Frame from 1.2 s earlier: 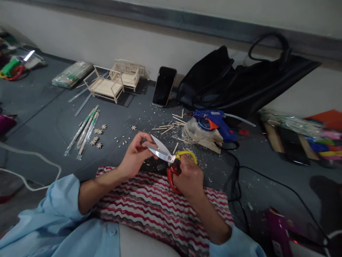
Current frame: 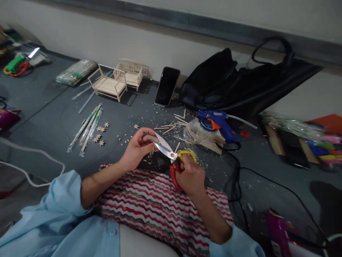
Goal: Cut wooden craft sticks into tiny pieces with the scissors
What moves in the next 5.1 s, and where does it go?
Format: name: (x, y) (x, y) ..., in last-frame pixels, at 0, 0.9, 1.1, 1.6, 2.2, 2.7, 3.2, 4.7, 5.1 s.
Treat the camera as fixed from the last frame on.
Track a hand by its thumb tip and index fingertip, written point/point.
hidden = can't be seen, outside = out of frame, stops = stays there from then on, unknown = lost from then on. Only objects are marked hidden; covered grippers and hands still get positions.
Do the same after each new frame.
tiny wooden stick piece: (154, 145) (141, 129) (132, 133) (128, 137) hidden hidden hidden hidden hidden
tiny wooden stick piece: hidden hidden hidden hidden hidden hidden (150, 142) (155, 139) (158, 139)
left hand: (159, 143)/(154, 134) (140, 133)/(144, 129) (128, 133)/(134, 135) (124, 134)/(130, 135) (133, 136)/(134, 139) (144, 139)/(142, 143) (147, 142)/(147, 145) (156, 137)/(155, 139) (156, 139)/(157, 136)

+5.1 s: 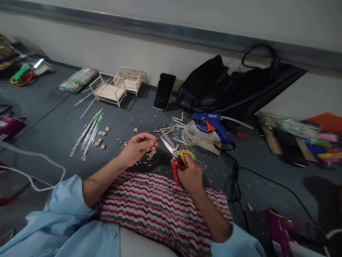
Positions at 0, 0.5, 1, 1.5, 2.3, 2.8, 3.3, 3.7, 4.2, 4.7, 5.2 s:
scissors with red and yellow handles: (177, 155) (173, 158) (172, 157) (172, 158) (171, 160) (180, 158) (173, 159) (173, 159) (172, 160) (180, 157) (176, 157)
tiny wooden stick piece: (156, 141) (153, 142) (152, 143) (151, 144) (152, 148) (157, 146) (153, 147) (152, 147) (152, 147) (156, 145) (155, 142)
left hand: (155, 142)/(156, 139) (155, 142)/(154, 139) (154, 142)/(153, 140) (154, 145)/(154, 139) (159, 150)/(158, 135) (157, 144)/(156, 136) (157, 146)/(157, 135) (157, 149)/(156, 133) (157, 149)/(155, 132) (155, 144)/(155, 141) (155, 142)/(155, 138)

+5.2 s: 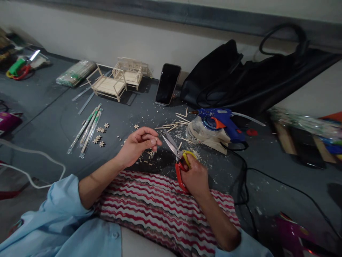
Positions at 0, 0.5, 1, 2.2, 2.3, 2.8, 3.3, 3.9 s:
left hand: (157, 140)/(157, 136) (158, 141)/(157, 138) (156, 140)/(157, 135) (159, 147)/(157, 130) stops

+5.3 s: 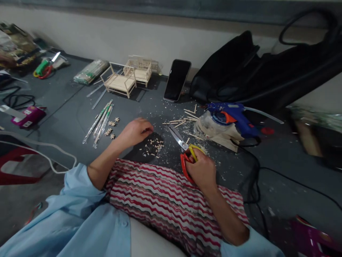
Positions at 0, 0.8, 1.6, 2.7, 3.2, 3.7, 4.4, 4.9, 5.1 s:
scissors with red and yellow handles: (186, 148) (186, 149) (184, 153) (182, 154) (181, 156) (182, 155) (182, 155) (187, 154) (182, 154)
tiny wooden stick piece: hidden (157, 139) (165, 137) (162, 140) (163, 140) (163, 139) (163, 139) (168, 138) (165, 140)
left hand: (150, 130)/(152, 131) (155, 139)/(157, 142) (168, 140)/(164, 137) (169, 142)/(159, 133) (169, 143)/(159, 133) (168, 141)/(158, 133) (169, 142)/(159, 131) (170, 141)/(159, 129) (170, 142)/(161, 129)
right hand: (185, 155)/(186, 154) (185, 155)/(187, 157) (185, 159)/(188, 161) (184, 160)/(185, 155) (185, 161)/(185, 160) (187, 160)/(187, 161) (184, 162)/(184, 143) (187, 161)/(186, 144) (183, 160)/(184, 144)

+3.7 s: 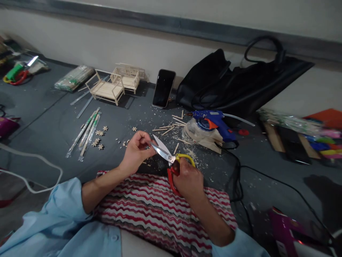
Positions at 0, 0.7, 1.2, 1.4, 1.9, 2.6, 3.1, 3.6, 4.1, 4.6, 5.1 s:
left hand: (158, 149)/(148, 140) (159, 150)/(148, 139) (159, 148)/(149, 136) (160, 150)/(150, 137) (160, 151)/(151, 138) (158, 147)/(152, 134) (158, 150)/(155, 134) (158, 151)/(154, 133) (158, 150)/(154, 133) (158, 150)/(154, 132) (159, 148)/(153, 128)
right hand: (177, 164)/(177, 165) (174, 167)/(173, 148) (177, 166)/(176, 149) (173, 165)/(173, 149) (173, 167)/(173, 151) (175, 165)/(174, 151) (174, 163)/(175, 150) (175, 165)/(174, 151) (175, 166)/(174, 151) (175, 169)/(172, 154) (180, 164)/(176, 150)

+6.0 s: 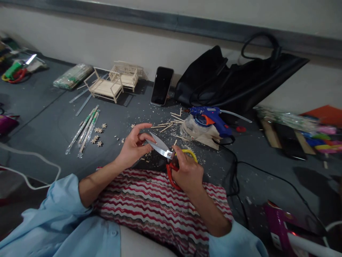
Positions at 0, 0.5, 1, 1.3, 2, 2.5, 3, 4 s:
scissors with red and yellow handles: (171, 156) (176, 155) (171, 158) (170, 158) (178, 148) (175, 148) (174, 149) (177, 152)
tiny wooden stick piece: (150, 143) (156, 143) (150, 144) (150, 145) (127, 128) (125, 137) hidden hidden
left hand: (156, 146)/(151, 126) (155, 144)/(151, 123) (156, 146)/(152, 124) (156, 146)/(153, 125) (125, 129)/(130, 128) (119, 135)/(123, 138) (144, 149)/(144, 154) (154, 145)/(154, 145)

